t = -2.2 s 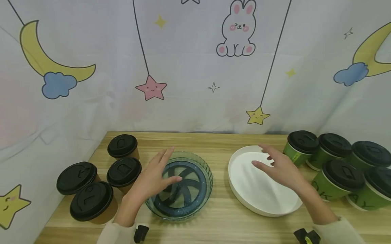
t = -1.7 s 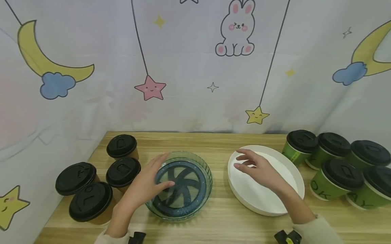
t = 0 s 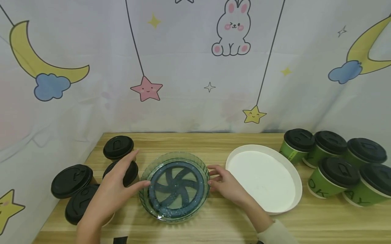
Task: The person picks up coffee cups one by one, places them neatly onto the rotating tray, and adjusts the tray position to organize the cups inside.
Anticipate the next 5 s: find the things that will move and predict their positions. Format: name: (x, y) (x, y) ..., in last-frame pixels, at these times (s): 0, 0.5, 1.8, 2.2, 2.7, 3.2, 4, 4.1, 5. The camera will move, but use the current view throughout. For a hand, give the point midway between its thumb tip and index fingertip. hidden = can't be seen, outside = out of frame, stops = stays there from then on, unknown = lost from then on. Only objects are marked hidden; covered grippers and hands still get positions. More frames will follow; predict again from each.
brown coffee cup with black lid: (84, 205) (84, 205) (84, 205) (84, 205) (84, 205) (91, 207) (89, 208) (88, 209) (92, 211)
left hand: (144, 163) (134, 163) (100, 180) (93, 184) (90, 190) (90, 192) (87, 193) (86, 193) (91, 195)

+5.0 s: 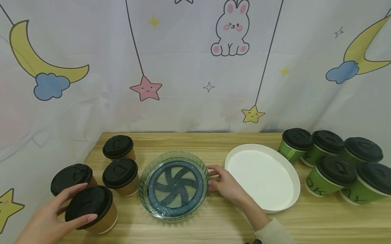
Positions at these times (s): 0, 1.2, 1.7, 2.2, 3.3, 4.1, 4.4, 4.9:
brown coffee cup with black lid: (93, 209) (115, 200) (129, 190) (140, 183) (149, 177) (150, 177) stops
left hand: (91, 195) (112, 186) (128, 176) (141, 170) (148, 166) (150, 166) stops

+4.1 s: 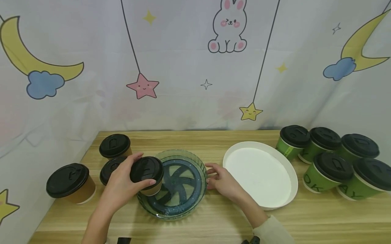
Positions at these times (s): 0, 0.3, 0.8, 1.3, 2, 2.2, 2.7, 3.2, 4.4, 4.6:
brown coffee cup with black lid: (148, 176) (149, 175) (150, 174) (150, 174) (149, 173) (149, 171) (150, 169) (151, 166) (156, 160) (157, 160)
left hand: (147, 165) (148, 164) (149, 163) (148, 163) (136, 164) (131, 164) (126, 165) (121, 167) (114, 170) (114, 170)

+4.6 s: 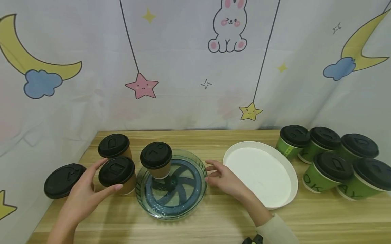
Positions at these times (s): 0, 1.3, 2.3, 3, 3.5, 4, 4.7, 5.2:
brown coffee cup with black lid: (157, 160) (165, 156) stops
left hand: (113, 170) (114, 165) (113, 164) (113, 165) (112, 165) (108, 165) (107, 162) (109, 160)

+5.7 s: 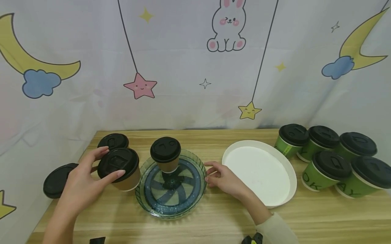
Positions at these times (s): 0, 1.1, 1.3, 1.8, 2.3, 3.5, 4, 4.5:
brown coffee cup with black lid: (121, 169) (138, 171) (139, 171) (141, 174) stops
left hand: (115, 158) (131, 160) (133, 161) (135, 164) (136, 165) (137, 163) stops

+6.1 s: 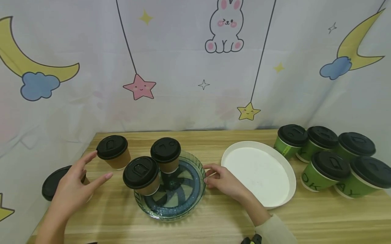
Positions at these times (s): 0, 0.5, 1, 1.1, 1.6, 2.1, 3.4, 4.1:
brown coffee cup with black lid: (167, 155) (167, 155) (167, 155) (167, 155) (167, 155) (168, 155) (177, 154) (179, 155)
brown coffee cup with black lid: (142, 176) (142, 176) (142, 176) (142, 176) (142, 176) (143, 174) (147, 165) (149, 163)
left hand: (103, 161) (90, 161) (77, 164) (74, 165) (64, 169) (62, 173) (61, 177) (61, 177)

